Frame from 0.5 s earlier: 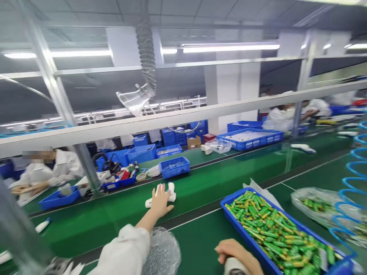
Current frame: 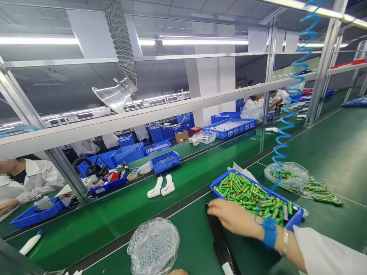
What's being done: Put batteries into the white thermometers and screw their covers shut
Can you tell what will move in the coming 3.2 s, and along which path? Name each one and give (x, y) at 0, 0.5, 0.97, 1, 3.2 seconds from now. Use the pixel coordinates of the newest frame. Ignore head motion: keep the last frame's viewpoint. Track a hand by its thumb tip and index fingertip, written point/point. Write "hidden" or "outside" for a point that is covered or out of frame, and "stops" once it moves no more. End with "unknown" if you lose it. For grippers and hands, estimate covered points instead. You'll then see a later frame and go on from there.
right hand: (215, 219)/(210, 217) (213, 190)/(215, 188) (213, 189)/(214, 188) (212, 188)/(214, 187) (166, 270)/(165, 267)

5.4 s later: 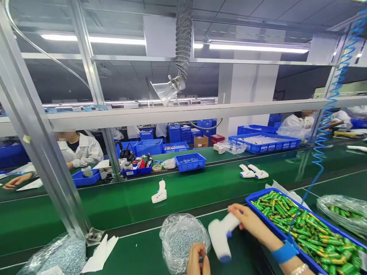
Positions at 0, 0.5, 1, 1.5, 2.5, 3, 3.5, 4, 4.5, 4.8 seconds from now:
black electric screwdriver: (261, 258) (261, 258) (282, 253) (315, 244) (323, 271) outside outside (216, 265) (181, 261) (176, 255)
white thermometer: (222, 233) (237, 183) stops
white thermometer: (160, 193) (172, 187) (189, 225) outside outside outside outside outside outside outside

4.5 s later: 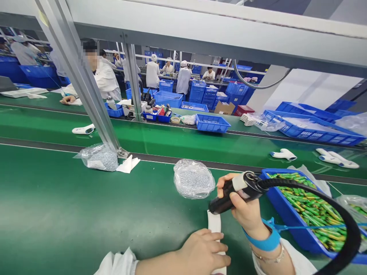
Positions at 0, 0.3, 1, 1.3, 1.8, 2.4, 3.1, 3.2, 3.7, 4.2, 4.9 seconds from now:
black electric screwdriver: (237, 192) (232, 187) hidden (260, 223) (280, 241) stops
white thermometer: (216, 237) (216, 236) (213, 232) (216, 229) (220, 214) (222, 223) (220, 232) (220, 232) (217, 230) (216, 231) (211, 237)
pair of green batteries: hidden hidden hidden hidden hidden (234, 199) (222, 196) (221, 196) (222, 191) (220, 190) (219, 210)
left hand: outside/(229, 262) outside/(228, 263) (226, 265)/(228, 252) (222, 219)/(213, 194) (220, 218)/(230, 212) (220, 186)/(223, 189) (217, 184)/(227, 199) (215, 182)/(224, 203) (209, 177)/(218, 203) (209, 175)/(216, 185) (210, 180)/(221, 190)
right hand: (231, 192)/(228, 180) (222, 189)/(222, 180) (275, 237)/(269, 204) (248, 219)/(227, 208) (268, 181)/(270, 182) (239, 195)/(235, 195) (223, 191)/(218, 196) (222, 191)/(217, 196) (222, 186)/(214, 187) (225, 192)/(214, 188) (221, 172)/(205, 169)

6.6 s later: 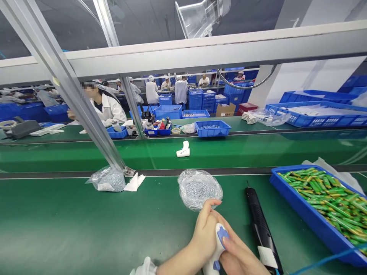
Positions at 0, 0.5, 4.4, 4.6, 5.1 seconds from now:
black electric screwdriver: (261, 231) (261, 231) outside outside outside
white thermometer: (217, 248) (213, 243) (323, 152) stops
left hand: (214, 212)/(219, 205) (216, 210)/(219, 209) (201, 191)/(206, 192) (207, 194)/(210, 195) (216, 193)/(214, 196)
right hand: (224, 232)/(209, 212) (228, 216)/(208, 210) (361, 212)/(346, 192) outside outside

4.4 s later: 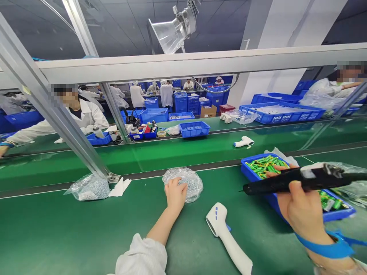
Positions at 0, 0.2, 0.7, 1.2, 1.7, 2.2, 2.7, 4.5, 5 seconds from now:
black electric screwdriver: (295, 180) (297, 185) (286, 187) (275, 204) (283, 213) (297, 218) (290, 217) (230, 211) (230, 211)
white thermometer: (228, 238) (228, 238) (228, 238) (228, 238) (228, 238) (230, 238) (232, 236) (181, 239) (166, 235)
left hand: (184, 187)/(189, 188) (190, 189)/(193, 190) (196, 186)/(195, 190) (201, 187)/(202, 194) (202, 189)/(207, 195) (242, 268)/(248, 259) (243, 269)/(246, 259) (179, 207)/(197, 216) (169, 183)/(182, 209)
right hand: (286, 183)/(281, 170) (315, 187)/(296, 166) (317, 196)/(283, 168) (299, 218)/(268, 188) (326, 235)/(282, 195) (293, 230)/(271, 207) (281, 232)/(264, 212) (270, 171)/(270, 173) unknown

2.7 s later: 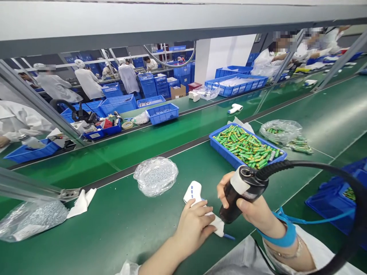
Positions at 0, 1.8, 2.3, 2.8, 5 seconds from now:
black electric screwdriver: (243, 192) (182, 209) stops
white thermometer: (205, 210) hidden outside (120, 269) (143, 247)
green battery: hidden hidden hidden (190, 163) (167, 203)
left hand: (218, 229)/(219, 221) (133, 219)/(159, 217) (125, 189)/(144, 213) (147, 186)/(168, 196) (156, 189)/(173, 195)
right hand: (239, 200)/(226, 183) (232, 139)/(232, 141) unknown

